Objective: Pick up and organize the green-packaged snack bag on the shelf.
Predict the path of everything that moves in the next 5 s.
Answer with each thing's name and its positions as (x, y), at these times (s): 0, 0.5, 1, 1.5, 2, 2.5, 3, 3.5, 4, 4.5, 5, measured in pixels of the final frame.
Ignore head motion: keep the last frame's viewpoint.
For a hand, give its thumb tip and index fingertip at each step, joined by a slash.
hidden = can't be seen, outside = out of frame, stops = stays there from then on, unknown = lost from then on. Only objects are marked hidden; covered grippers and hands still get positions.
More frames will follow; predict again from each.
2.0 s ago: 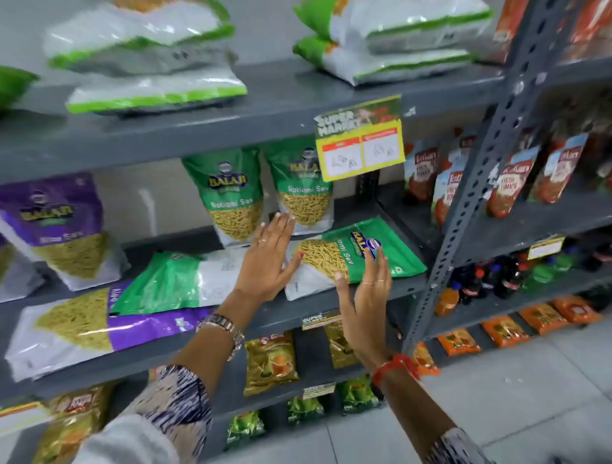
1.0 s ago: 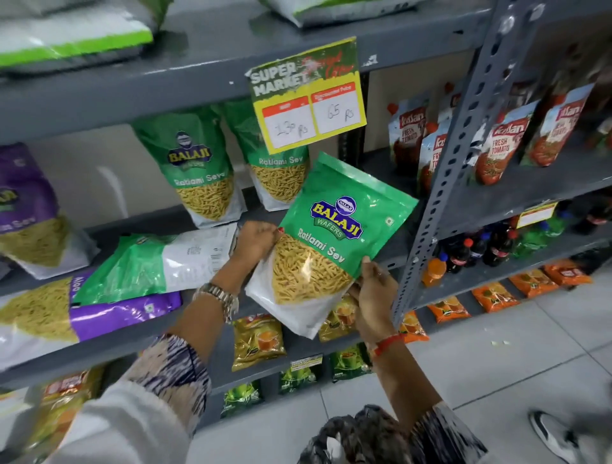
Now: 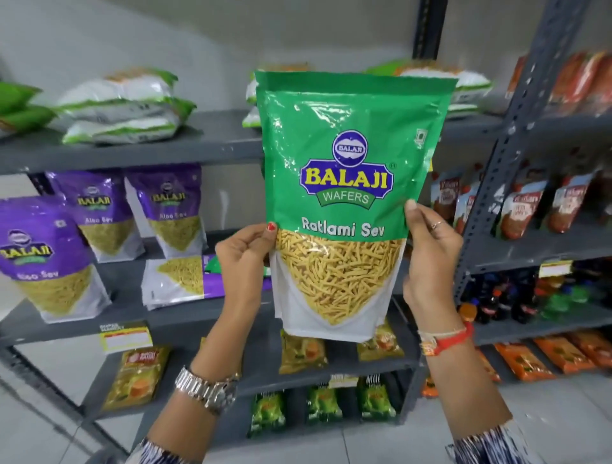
green Balaji Ratlami Sev bag: (344, 206) (350, 233) (372, 254) (383, 220) (388, 218) stops
green Balaji Ratlami Sev bag: (214, 265) (214, 265) (214, 265) (214, 265) (214, 265) (263, 265) (259, 269) (273, 268) (303, 243) (293, 222) (300, 251)
left hand: (273, 227)/(282, 227) (296, 245)/(303, 243) (336, 263)/(335, 263) (351, 233)/(353, 231) (288, 252)/(287, 245) (267, 261)/(271, 269) (249, 273)/(250, 277) (240, 279)/(239, 274) (254, 240)/(253, 231) (311, 213)/(289, 208) (262, 224)/(263, 224)
right hand: (407, 205)/(396, 202) (400, 226)/(392, 222) (406, 250)/(402, 247) (412, 215)/(408, 213) (362, 233)/(359, 233) (289, 235)/(290, 238) (291, 248)/(293, 252) (313, 266)/(308, 268) (347, 260)/(339, 259) (310, 267)/(307, 263) (338, 259)/(347, 245)

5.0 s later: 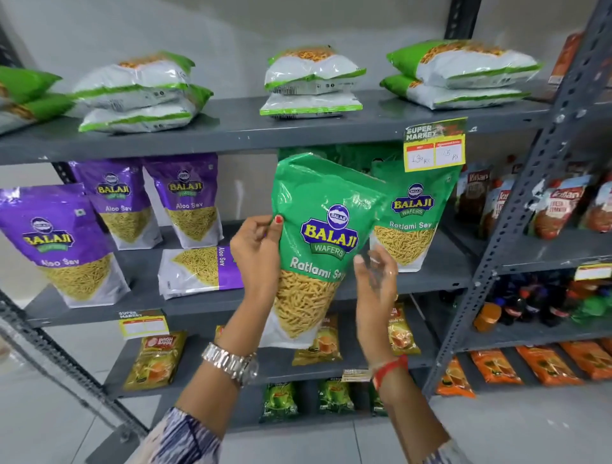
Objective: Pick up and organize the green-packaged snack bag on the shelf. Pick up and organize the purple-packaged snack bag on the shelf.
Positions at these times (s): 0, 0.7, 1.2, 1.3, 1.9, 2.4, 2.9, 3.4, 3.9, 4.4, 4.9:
green Balaji Ratlami Sev bag: (318, 249) (307, 219) (319, 253) (321, 253) (318, 218) (325, 219) (331, 220) stops
purple Balaji Aloo Sev bag: (203, 270) (203, 270) (203, 270) (203, 270) (203, 270) (203, 270) (224, 267) (228, 271) (227, 273) (249, 251) (227, 141)
left hand: (278, 219)/(279, 220) (212, 182)/(224, 186) (286, 261)/(287, 254) (310, 277)/(300, 258) (311, 239)/(300, 225) (317, 241)/(305, 224) (220, 239)/(221, 232) (213, 243)/(209, 251) (200, 261)/(196, 263) (197, 268)/(201, 268) (169, 169)/(172, 170)
right hand: (359, 259)/(368, 244) (361, 206)/(348, 208) (366, 238)/(355, 234) (365, 239)/(352, 240) (346, 204)/(343, 207) (354, 214)/(349, 214) (271, 284)/(272, 280) (221, 283)/(224, 291) (235, 286)/(231, 289) (281, 266)/(284, 269) (287, 143)/(287, 144)

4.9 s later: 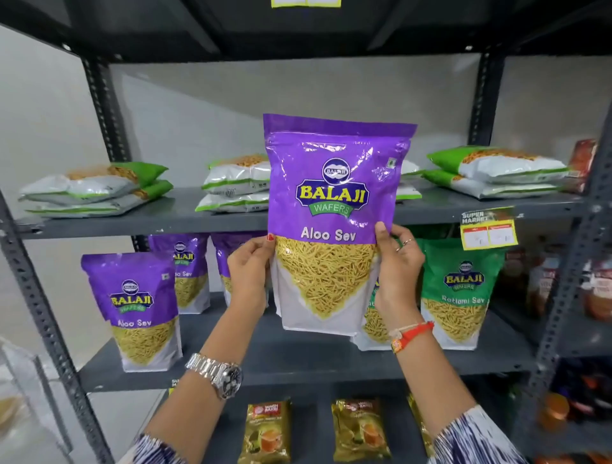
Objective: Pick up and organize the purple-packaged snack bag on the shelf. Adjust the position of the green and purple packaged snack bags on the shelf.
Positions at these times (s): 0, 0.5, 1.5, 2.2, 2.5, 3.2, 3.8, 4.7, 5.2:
purple Balaji Aloo Sev bag: (330, 222) (313, 257) (234, 303) (238, 305) (227, 304) (232, 301) (232, 303) (226, 305) (225, 305)
left hand: (272, 242)/(279, 244) (260, 272)/(267, 275) (200, 317)/(201, 313) (203, 321)/(208, 322) (204, 322)/(191, 320) (272, 314)/(242, 316) (222, 326)/(199, 328) (193, 319)/(198, 325) (195, 320)/(190, 323)
right hand: (378, 225)/(381, 226) (357, 258)/(359, 258) (262, 301)/(261, 299) (258, 306)/(255, 308) (267, 312)/(269, 310) (417, 305)/(421, 302) (260, 306)/(261, 302) (244, 317)/(248, 317) (251, 320)/(256, 317)

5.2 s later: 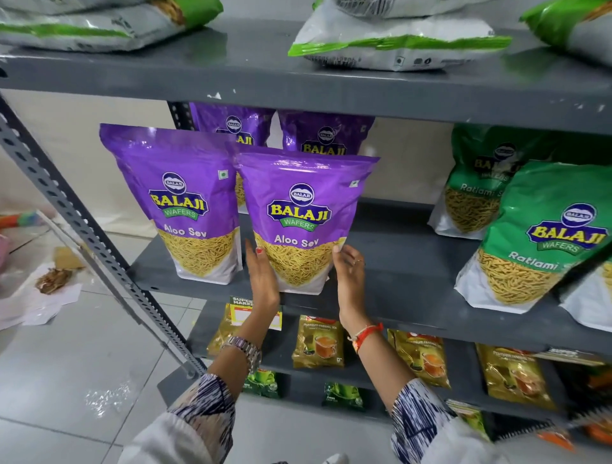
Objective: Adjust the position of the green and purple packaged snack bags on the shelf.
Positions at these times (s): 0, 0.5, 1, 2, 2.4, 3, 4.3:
green Balaji Ratlami Sev bag: (593, 295) (593, 295) (593, 295) (593, 295) (593, 295) outside outside
green Balaji Ratlami Sev bag: (543, 239) (543, 239) (534, 243) (517, 247) (501, 253) stops
purple Balaji Aloo Sev bag: (298, 222) (285, 221) stops
left hand: (263, 241)/(252, 236) (433, 266)/(407, 236) (519, 237)/(498, 238) (490, 248)/(487, 244) (525, 298)/(513, 285) outside (573, 332)/(582, 328)
right hand: (335, 250)/(340, 245) (554, 267)/(573, 273) (591, 251)/(563, 247) (588, 271)/(572, 264) outside outside outside

